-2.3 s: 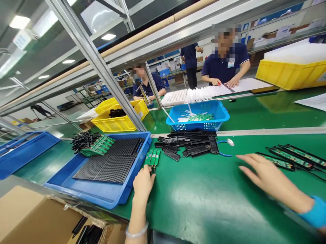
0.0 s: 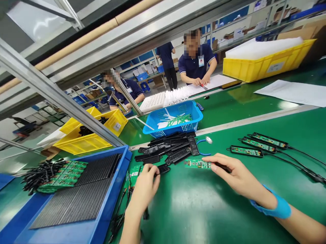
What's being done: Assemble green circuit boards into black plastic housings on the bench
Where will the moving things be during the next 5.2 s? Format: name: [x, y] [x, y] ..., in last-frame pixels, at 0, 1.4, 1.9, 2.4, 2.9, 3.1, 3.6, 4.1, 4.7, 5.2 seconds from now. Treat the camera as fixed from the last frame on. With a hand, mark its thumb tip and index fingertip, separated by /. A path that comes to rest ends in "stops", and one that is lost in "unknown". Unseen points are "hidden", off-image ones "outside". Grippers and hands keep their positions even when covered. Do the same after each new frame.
green circuit board with cable: [198, 164] [193, 175] [192, 174] [190, 173] [187, 172] [187, 173] [188, 174] [200, 194] [201, 195] [194, 179]
black plastic housing: [162, 169] [192, 176] [191, 175] [189, 174] [187, 173] [186, 174] [188, 175] [199, 194] [200, 196] [193, 180]
left hand: [157, 174]/[160, 174] [192, 171]/[179, 158] [194, 172]/[177, 159] [193, 172]/[178, 159] [188, 169]/[177, 159] [187, 169]/[176, 159] [189, 170]/[180, 158] [206, 192]/[204, 170] [207, 193]/[206, 173] [194, 173]/[190, 163]
right hand: [211, 166]/[202, 162] [199, 178]/[194, 175] [197, 177]/[198, 184] [197, 181]/[196, 180] [199, 181]/[206, 188] [200, 180]/[206, 191] [200, 185]/[206, 191] [203, 181]/[198, 181] [202, 182]/[202, 186] [212, 140]/[213, 143]

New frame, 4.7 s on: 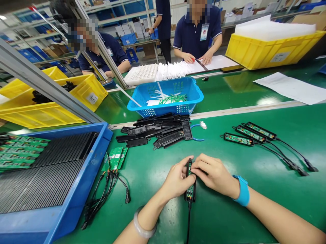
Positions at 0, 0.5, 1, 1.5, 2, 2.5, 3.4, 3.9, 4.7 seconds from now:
green circuit board with cable: [191, 181] [185, 165] [191, 164] [236, 140] [239, 146] stops
black plastic housing: [191, 182] [185, 166] [191, 166] [236, 142] [239, 148] stops
green circuit board with cable: hidden hidden hidden hidden [105, 165] [190, 151] [185, 149] [185, 155] [182, 160]
black plastic housing: hidden hidden hidden hidden hidden [174, 142] [182, 151] [182, 159] [182, 162]
left hand: [196, 178]/[197, 158] [186, 160]/[181, 148] [191, 165]/[184, 152] [172, 181]/[174, 169] [114, 176]/[112, 172] [173, 148]/[175, 139] [175, 157]/[177, 156] [179, 158]/[174, 148] [184, 157]/[173, 146]
right hand: [194, 168]/[192, 172] [206, 125]/[206, 129] [197, 171]/[190, 155] [236, 152]/[230, 142] [216, 159]/[210, 151] [200, 154]/[191, 145] [206, 157]/[194, 150] [200, 160]/[194, 151] [194, 166]/[190, 152]

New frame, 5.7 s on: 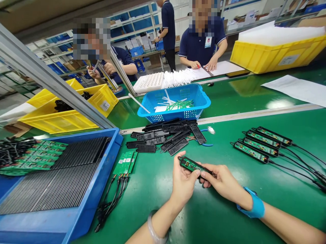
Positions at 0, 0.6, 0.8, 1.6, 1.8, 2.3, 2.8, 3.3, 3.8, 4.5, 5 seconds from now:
green circuit board with cable: [195, 167] [191, 166] [195, 174] [195, 162] [195, 162] [193, 162] [191, 165] [194, 166] [188, 163] [190, 163] [190, 165]
black plastic housing: [195, 169] [192, 167] [195, 172] [194, 165] [194, 166] [193, 165] [192, 166] [194, 168] [188, 165] stops
left hand: [204, 169]/[186, 154] [197, 163]/[186, 150] [198, 169]/[190, 155] [192, 162]/[184, 154] [193, 163]/[184, 154] [194, 164]/[180, 146] [196, 162]/[177, 147] [198, 164]/[184, 149] [184, 155]/[178, 150] [193, 163]/[178, 147] [194, 165]/[182, 150]
right hand: [198, 172]/[191, 165] [202, 178]/[191, 165] [202, 188]/[190, 173] [211, 172]/[200, 168] [209, 170]/[201, 159] [208, 170]/[200, 162] [203, 171]/[197, 156] [199, 172]/[190, 163] [199, 179]/[196, 164] [201, 174]/[204, 180] [201, 174]/[205, 179]

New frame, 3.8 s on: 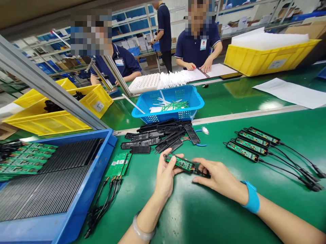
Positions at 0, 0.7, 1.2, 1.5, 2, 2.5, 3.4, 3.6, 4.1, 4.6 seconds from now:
green circuit board with cable: [181, 163] [182, 164] [183, 165] [183, 167] [185, 172] [193, 192] [187, 174] [188, 169] [217, 161] [237, 156]
black plastic housing: [181, 165] [182, 165] [183, 167] [183, 168] [185, 173] [193, 193] [187, 175] [188, 170] [217, 163] [237, 158]
left hand: [177, 156]/[172, 150] [186, 164]/[172, 148] [187, 165]/[176, 151] [188, 166]/[176, 149] [188, 169]/[180, 149] [197, 189]/[196, 164] [189, 168]/[184, 154] [189, 165]/[181, 152] [194, 176]/[191, 156] [117, 192]/[116, 186]
right hand: [192, 180]/[190, 164] [195, 174]/[197, 180] [195, 174]/[199, 179] [194, 175]/[199, 180] [195, 188]/[203, 190] [196, 179]/[192, 179] [206, 135]/[206, 139] [206, 128]/[207, 131] [224, 171]/[216, 157] [199, 177]/[192, 166]

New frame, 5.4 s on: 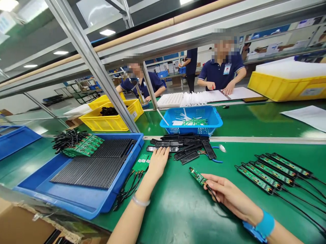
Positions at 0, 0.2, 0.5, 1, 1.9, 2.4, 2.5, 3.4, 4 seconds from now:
green circuit board with cable: [199, 178] [202, 173] [204, 168] [198, 170] [198, 169] [198, 174] [197, 174] [196, 171] [204, 192]
black plastic housing: [157, 149] [171, 155] [196, 177] [197, 172] [198, 172] [198, 176] [197, 176] [196, 172] [204, 193]
left hand: [162, 160]/[171, 150] [169, 157]/[170, 148] [199, 169]/[196, 161] [198, 169]/[191, 158] [201, 170]/[192, 160] [204, 174]/[193, 163] [203, 173]/[192, 161] [199, 171]/[189, 158] [208, 195]/[209, 173]
right hand: [206, 182]/[200, 177] [211, 178]/[203, 173] [212, 176]/[206, 169] [209, 183]/[205, 174] [209, 180]/[204, 171] [203, 180]/[196, 178] [203, 179]/[196, 174] [205, 181]/[206, 187] [208, 185]/[201, 181]

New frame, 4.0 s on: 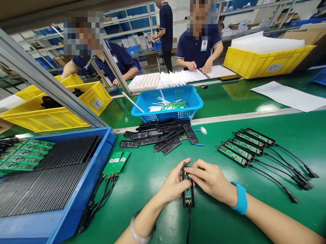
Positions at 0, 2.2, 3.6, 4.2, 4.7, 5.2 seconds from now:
green circuit board with cable: [187, 186] hidden [229, 162] stops
black plastic housing: [188, 186] hidden [229, 163] stops
green circuit board with cable: [123, 162] [123, 162] [188, 162] [184, 160] stops
black plastic housing: hidden hidden [173, 162] [181, 162] stops
left hand: [193, 184]/[192, 159] [153, 179]/[155, 168] [183, 162]/[178, 154] [179, 160]/[170, 147] [179, 159]/[169, 144] [180, 160]/[172, 149]

